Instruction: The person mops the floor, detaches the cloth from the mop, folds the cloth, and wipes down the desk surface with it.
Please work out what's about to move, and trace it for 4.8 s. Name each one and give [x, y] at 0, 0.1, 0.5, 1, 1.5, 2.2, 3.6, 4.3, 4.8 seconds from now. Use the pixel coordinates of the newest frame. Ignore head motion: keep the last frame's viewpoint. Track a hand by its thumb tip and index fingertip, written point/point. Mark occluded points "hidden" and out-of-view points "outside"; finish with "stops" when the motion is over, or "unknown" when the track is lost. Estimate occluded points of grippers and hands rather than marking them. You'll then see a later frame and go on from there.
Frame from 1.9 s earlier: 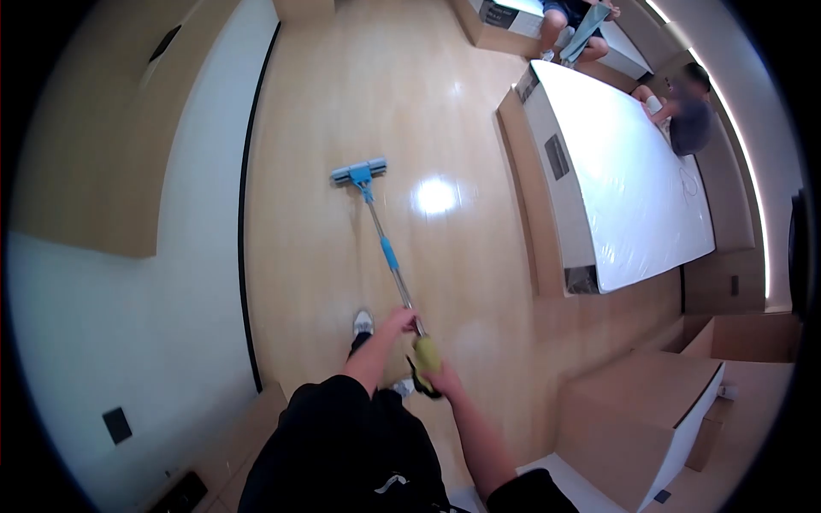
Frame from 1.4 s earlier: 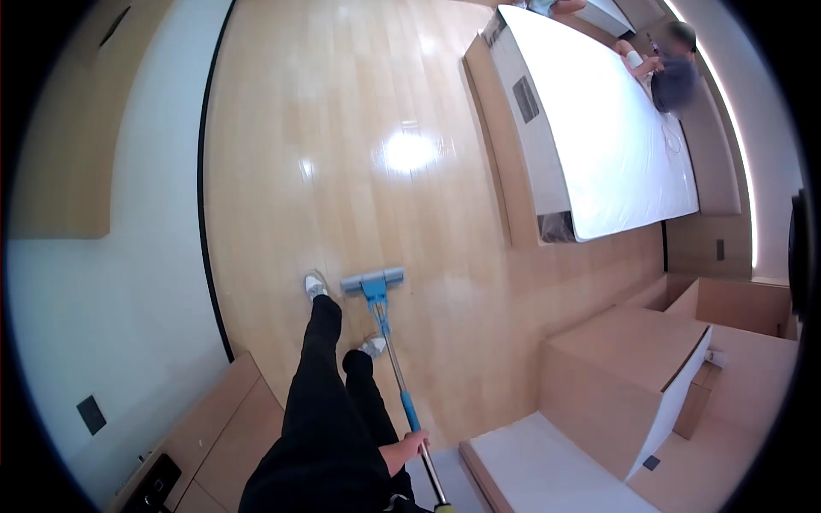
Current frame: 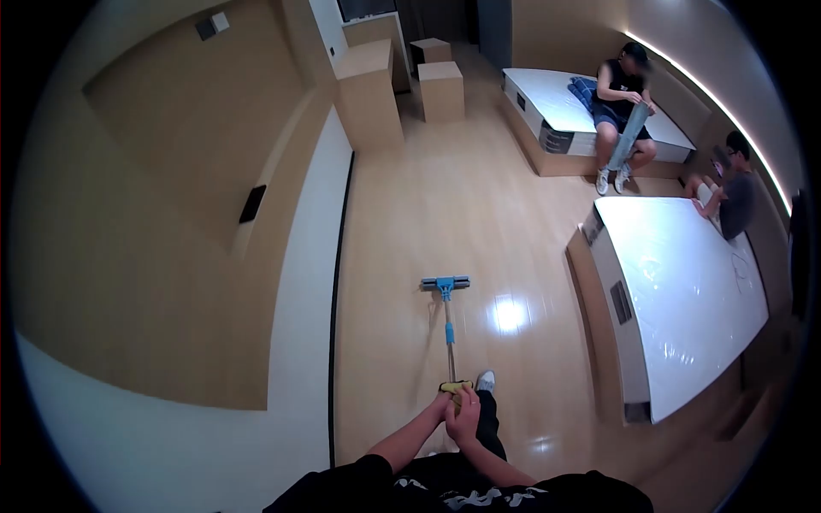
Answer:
blue sponge mop with metal handle: [449, 333] [453, 307] [464, 248] [440, 190] [427, 166] [401, 106] [379, 92] [365, 97] [358, 98]
yellow-green cloth with black trim: [455, 390] [461, 356] [497, 261] [471, 195] [450, 156] [413, 81] [375, 38] [408, 44] [387, 53]
left hand: [462, 385]/[472, 387] [467, 358]/[478, 360] [490, 280]/[497, 283] [474, 208]/[482, 211] [457, 176]/[457, 183] [404, 110]/[410, 112] [373, 87]/[375, 87] [360, 92]/[366, 95] [361, 92]/[357, 95]
right hand: [449, 404]/[457, 390] [460, 369]/[467, 355] [499, 269]/[500, 261] [479, 191]/[476, 193] [457, 152]/[455, 156] [401, 80]/[401, 82] [380, 35]/[379, 35] [412, 40]/[409, 41] [386, 50]/[385, 52]

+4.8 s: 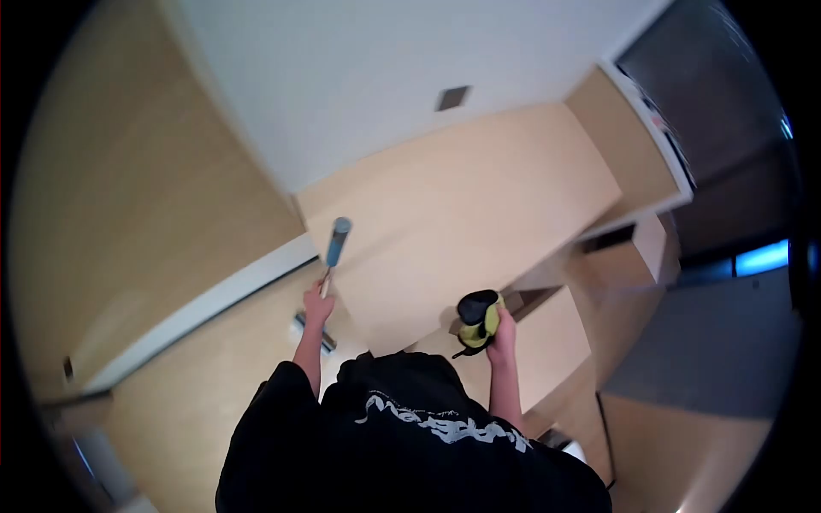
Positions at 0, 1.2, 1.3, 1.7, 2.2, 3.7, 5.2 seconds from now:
blue sponge mop with metal handle: [326, 280] [244, 324] [227, 303] stops
yellow-green cloth with black trim: [477, 321] [435, 281] [390, 297] [321, 365] [368, 383] [401, 286] [412, 284]
left hand: [327, 291]/[321, 281] [271, 306]/[246, 313] [312, 312]/[298, 308] [299, 369]/[305, 360] [316, 385]/[320, 374] [399, 248]/[390, 245] [417, 327]/[410, 313]
right hand: [498, 306]/[487, 303] [436, 261]/[428, 260] [391, 285]/[385, 276] [327, 354]/[325, 352] [404, 365]/[391, 330] [433, 251]/[436, 249] [449, 290]/[434, 280]

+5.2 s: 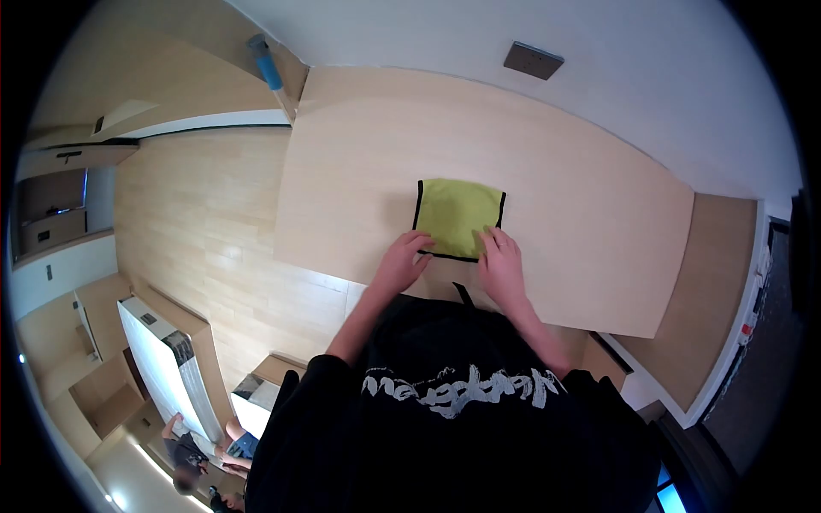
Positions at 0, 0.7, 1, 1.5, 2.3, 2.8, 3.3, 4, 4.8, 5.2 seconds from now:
yellow-green cloth with black trim: [458, 219] [457, 217] [472, 131] [464, 172] [532, 190] [532, 223] [533, 224] [534, 225] [524, 150] [442, 281]
wooden cube stool: hidden hidden hidden hidden [455, 333] [523, 361] hidden hidden [424, 295] [406, 299]
left hand: [427, 259]/[433, 241] [423, 241]/[406, 213] [404, 235]/[384, 207] [402, 234]/[387, 208] [421, 335]/[421, 317] [453, 334]/[450, 309] [441, 315]/[439, 293] [434, 305]/[432, 286] [442, 277]/[440, 262] [382, 281]/[387, 282]
right hand: [483, 256]/[480, 235] [455, 220]/[468, 189] [471, 130]/[489, 107] [465, 172]/[485, 151] [530, 195]/[546, 172] [537, 229]/[550, 206] [537, 229]/[552, 207] [538, 231]/[552, 206] [519, 153]/[530, 129] [438, 283]/[443, 261]

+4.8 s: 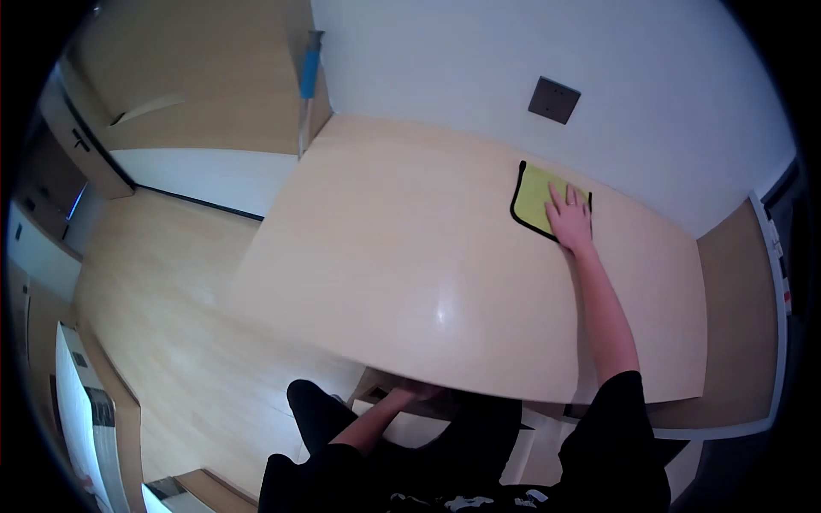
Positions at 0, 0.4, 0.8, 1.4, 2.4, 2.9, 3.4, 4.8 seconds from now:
yellow-green cloth with black trim: [550, 204] [477, 355] [488, 239] [478, 177] [461, 171] [452, 170] [443, 357] [530, 348]
wooden cube stool: [421, 418] [399, 420] stops
left hand: [447, 393]/[442, 375] [392, 339]/[398, 346] [339, 204]/[319, 185] [331, 194]/[308, 180] [335, 192]/[314, 178] [334, 193]/[313, 178] stops
right hand: [547, 206]/[554, 183] [471, 359]/[480, 320] [481, 222]/[496, 195] [474, 178]/[489, 159] [441, 169]/[449, 148] [435, 169]/[444, 148] [423, 372]/[419, 335] [518, 357]/[544, 323]

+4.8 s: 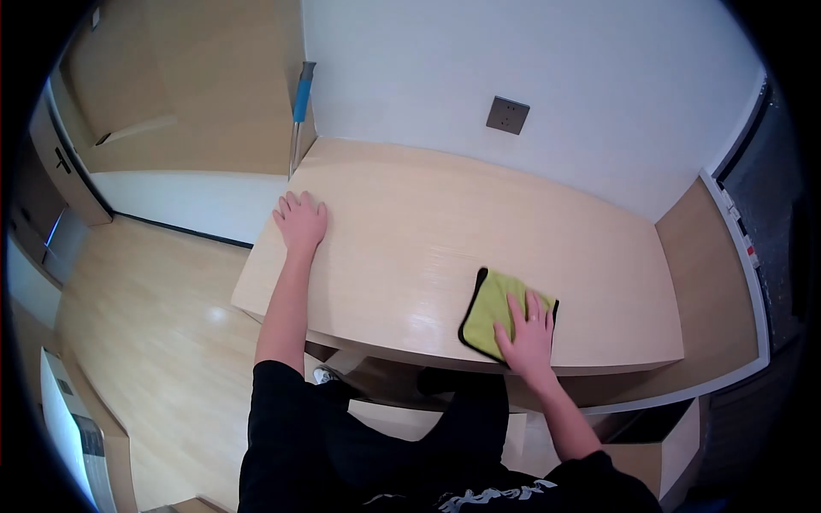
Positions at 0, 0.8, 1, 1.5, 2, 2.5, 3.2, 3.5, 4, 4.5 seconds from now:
yellow-green cloth with black trim: [507, 318] [497, 207] [497, 192] [495, 216] [499, 334] [497, 222] [489, 222] [495, 335] [501, 336] [503, 227]
left hand: [321, 207]/[303, 194] [323, 205]/[305, 192] [323, 207]/[306, 192] [322, 203]/[306, 189] [325, 212]/[310, 195] [394, 203]/[379, 186] stops
right hand: [498, 327]/[515, 295] [484, 203]/[500, 188] [485, 184]/[503, 174] [482, 215]/[497, 197] [479, 341]/[496, 307] [482, 219]/[498, 199] [478, 221]/[492, 200] [481, 340]/[495, 304] [486, 346]/[502, 308] [490, 221]/[505, 201]

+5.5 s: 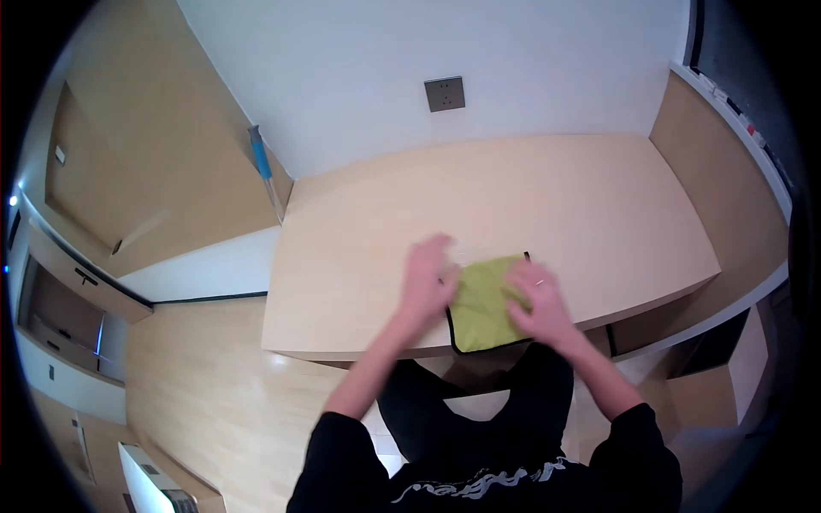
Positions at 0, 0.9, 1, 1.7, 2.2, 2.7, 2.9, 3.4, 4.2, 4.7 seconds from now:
yellow-green cloth with black trim: [491, 303] [503, 197] [501, 189] [519, 312] [512, 245] [512, 183] [513, 201] [480, 313] [512, 200] [512, 167]
left hand: [453, 269]/[445, 239] [528, 188]/[513, 168] [526, 179]/[509, 163] [551, 323]/[545, 280] [540, 254]/[539, 220] [537, 177]/[522, 157] [536, 200]/[523, 177] [511, 328]/[494, 290] [540, 206]/[522, 178] [537, 169]/[517, 149]
right hand: [515, 297]/[515, 265] [635, 213]/[645, 206] stops

